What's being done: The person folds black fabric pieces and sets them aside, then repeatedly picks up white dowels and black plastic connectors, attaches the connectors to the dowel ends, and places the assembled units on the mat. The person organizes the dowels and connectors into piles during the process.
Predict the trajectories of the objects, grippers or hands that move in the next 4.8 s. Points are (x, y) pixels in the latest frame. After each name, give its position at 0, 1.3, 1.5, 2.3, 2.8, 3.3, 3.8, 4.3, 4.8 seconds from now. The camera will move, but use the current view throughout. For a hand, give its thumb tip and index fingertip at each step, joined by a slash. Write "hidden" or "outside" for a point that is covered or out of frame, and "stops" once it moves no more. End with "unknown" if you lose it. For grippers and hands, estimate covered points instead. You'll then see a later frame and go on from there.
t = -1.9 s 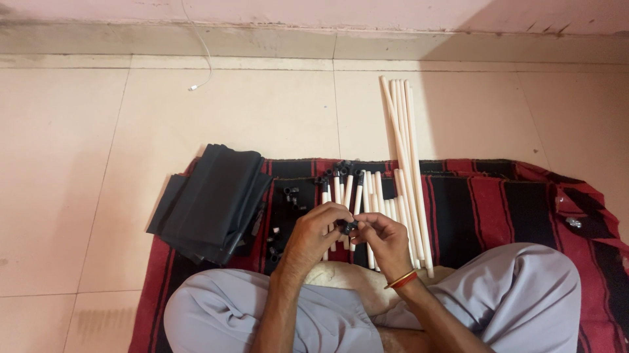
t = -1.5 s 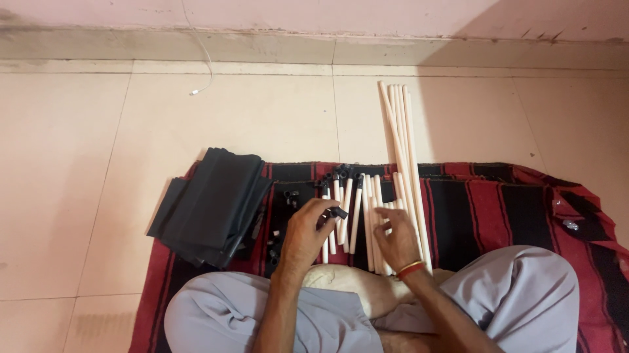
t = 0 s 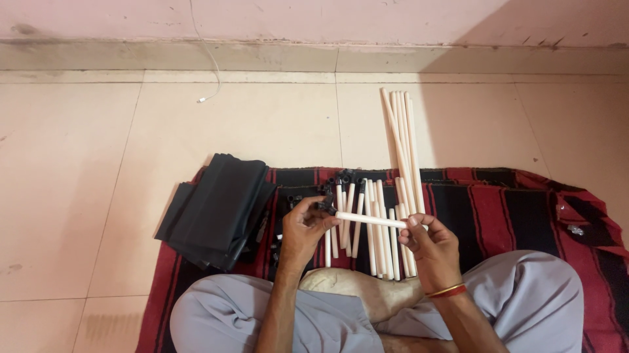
black plastic connector: (327, 208) (303, 198) (340, 207) hidden hidden hidden hidden hidden hidden
short white dowel: (378, 221) (336, 225) (336, 258) hidden hidden hidden hidden hidden hidden
black plastic connector: hidden hidden hidden hidden (322, 215) (319, 203) (318, 200) (318, 201) (324, 204)
short white dowel: hidden hidden hidden hidden (406, 256) (371, 221) (371, 216) (368, 223) (344, 240)
left hand: (339, 220)/(328, 198) (311, 203)/(305, 190) (340, 218)/(333, 197) (316, 229)/(324, 222) (320, 214)/(323, 204) (319, 209)/(319, 197) (319, 206)/(318, 193) (320, 206)/(316, 190) (321, 206)/(320, 194)
right hand: (415, 221)/(410, 219) (363, 247)/(362, 244) (332, 277)/(336, 273) (394, 213)/(395, 201) (405, 232)/(417, 215) (397, 226)/(398, 218) (395, 226)/(397, 215) (389, 237)/(388, 222) (358, 264)/(350, 254)

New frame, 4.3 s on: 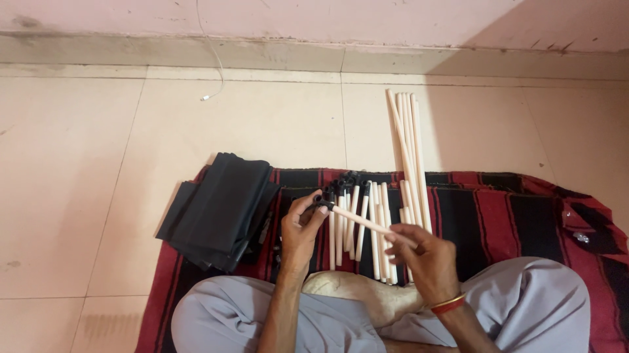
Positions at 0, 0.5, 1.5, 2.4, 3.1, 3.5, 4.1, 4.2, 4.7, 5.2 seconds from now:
black plastic connector: (323, 203) (330, 206) (396, 171) (308, 184) stops
short white dowel: (374, 227) (354, 243) (407, 215) (322, 231) stops
black plastic connector: hidden hidden hidden hidden (302, 228) (302, 220) (303, 198) (309, 198) (310, 203) (322, 220)
short white dowel: hidden hidden hidden hidden hidden (413, 223) (366, 231) (364, 237) (366, 233) (369, 232)
left hand: (325, 208)/(320, 191) (325, 208)/(325, 195) (300, 242)/(287, 224) (295, 234)/(296, 224) (303, 234)/(304, 225) (307, 224)/(303, 214) (297, 203)/(302, 193) (301, 205)/(303, 194) (303, 205)/(302, 201) (319, 216)/(327, 209)
right hand: (394, 241)/(393, 225) (363, 268)/(354, 257) (388, 236)/(393, 229) (404, 214)/(401, 200) (399, 226)/(394, 211) (422, 212)/(422, 201) (402, 242)/(397, 233) (397, 244)/(392, 236) (399, 240)/(396, 232) (400, 240)/(397, 231)

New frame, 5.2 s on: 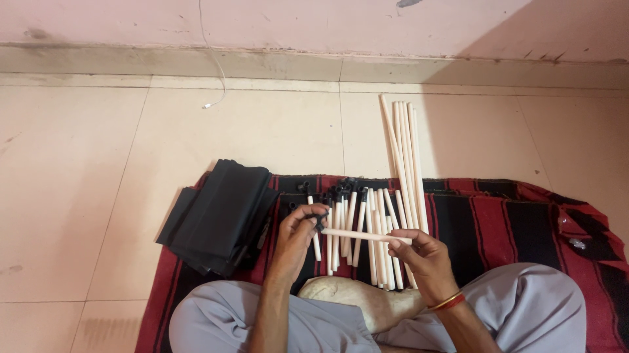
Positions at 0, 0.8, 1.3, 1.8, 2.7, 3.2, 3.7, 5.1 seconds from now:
black plastic connector: (318, 223) (325, 214) (335, 231) (329, 225) (330, 228) (315, 221) (349, 184) hidden
short white dowel: (366, 235) (376, 225) (388, 229) (378, 227) (378, 231) (335, 257) (351, 219) hidden
left hand: (315, 219)/(323, 212) (328, 221)/(332, 214) (340, 235)/(345, 229) (332, 228)/(338, 221) (332, 227)/(340, 222) (303, 208)/(309, 190) (290, 237)/(285, 224) (306, 215)/(302, 215)
right hand: (396, 242)/(393, 234) (411, 235)/(407, 228) (424, 228)/(415, 223) (417, 226)/(408, 229) (412, 233)/(406, 226) (346, 288)/(352, 294) (343, 244)/(348, 244) (397, 247)/(392, 239)

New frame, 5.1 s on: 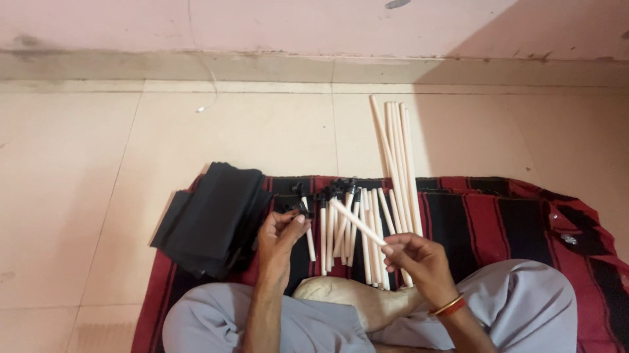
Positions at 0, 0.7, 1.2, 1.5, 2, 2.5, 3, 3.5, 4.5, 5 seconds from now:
black plastic connector: (300, 209) (311, 217) (337, 239) (337, 226) (342, 191) hidden hidden hidden hidden hidden
short white dowel: (359, 224) (347, 241) (341, 292) (340, 276) (340, 230) hidden hidden hidden hidden hidden
black plastic connector: hidden hidden hidden hidden hidden (294, 242) (314, 227) (309, 216) (312, 211) (316, 212)
short white dowel: hidden hidden hidden hidden hidden hidden (400, 271) (362, 236) (361, 229) (359, 236)
left hand: (300, 220)/(297, 220) (310, 228)/(300, 222) (335, 241)/(330, 232) (321, 237)/(314, 222) (300, 234)/(298, 214) (294, 244)/(293, 236) (310, 228)/(318, 220) (316, 226)/(317, 209) (302, 213)/(320, 216) (309, 214)/(324, 222)
right hand: (391, 250)/(386, 242) (377, 261)/(374, 258) (341, 311)/(343, 312) (337, 294)/(339, 296) (343, 244)/(345, 239) (385, 239)/(384, 225) (399, 252)/(402, 244) (391, 239)/(385, 233) (391, 240)/(383, 231) (378, 255)/(372, 248)

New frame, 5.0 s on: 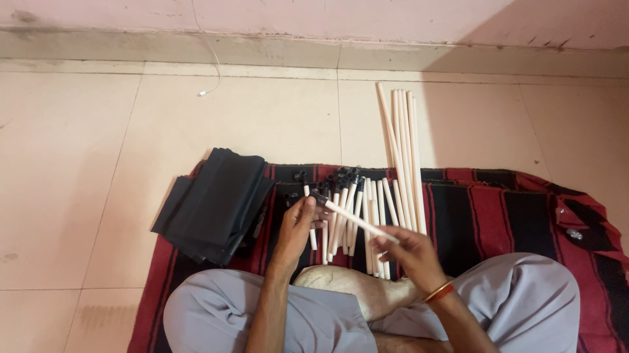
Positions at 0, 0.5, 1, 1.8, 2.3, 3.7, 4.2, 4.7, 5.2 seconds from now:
black plastic connector: (319, 197) (335, 197) (329, 175) hidden hidden hidden hidden hidden hidden
short white dowel: (362, 223) (345, 239) (331, 209) hidden hidden hidden hidden hidden hidden
black plastic connector: hidden (290, 199) (293, 200) (308, 200) (303, 197) (303, 198) (305, 201) (316, 194) (338, 209)
short white dowel: hidden hidden hidden hidden (356, 205) (358, 215) (355, 216) (344, 228) (336, 262)
left hand: (312, 199)/(327, 208) (323, 213)/(319, 216) (298, 214)/(296, 201) (311, 209)/(307, 187) (308, 201)/(303, 194) (301, 198)/(302, 187) (307, 198)/(304, 195) (319, 200)/(315, 192) (341, 221)/(336, 202)
right hand: (381, 242)/(375, 235) (344, 268)/(348, 267) (334, 231)/(337, 232) (379, 219)/(385, 207) (383, 211)/(383, 207) (385, 222)/(385, 219) (382, 224)/(382, 221) (368, 248)/(368, 247) (334, 277)/(337, 272)

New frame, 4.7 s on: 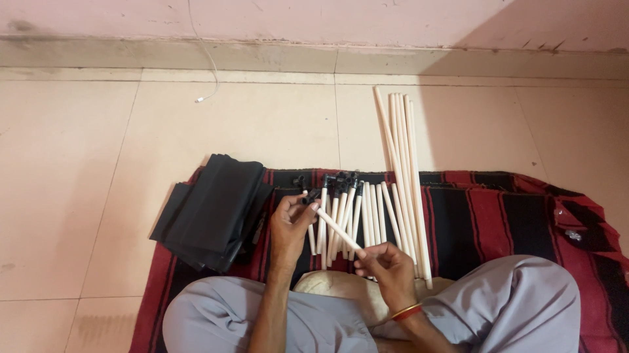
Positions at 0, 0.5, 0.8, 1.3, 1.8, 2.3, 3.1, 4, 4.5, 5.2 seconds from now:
short white dowel: (311, 230) (311, 230) (311, 230) (310, 217) hidden hidden hidden hidden hidden hidden
black plastic connector: (312, 199) (334, 214) (340, 196) hidden hidden hidden hidden hidden hidden hidden
short white dowel: (340, 232) (332, 266) (332, 240) hidden hidden hidden hidden hidden hidden hidden
bunch of white dowels with black connectors: hidden hidden hidden (333, 220) (341, 220) (346, 217) (343, 218) (340, 219) (349, 216) (350, 229)
left hand: (315, 205)/(310, 197) (337, 225)/(332, 207) (338, 232)/(331, 205) (328, 234)/(309, 213) (339, 244)/(333, 227) (344, 249)/(338, 219) (337, 238)/(322, 217) (335, 238)/(336, 218) (351, 242)/(340, 201) (372, 257)/(329, 194)
right hand: (365, 252)/(364, 251) (331, 282)/(334, 276) (331, 260)/(333, 251) (339, 233)/(355, 211) (329, 222)/(337, 224) (335, 221)/(356, 223) (332, 223)/(357, 214) (331, 228)/(342, 216) (339, 232)/(352, 208) (340, 245)/(353, 217)

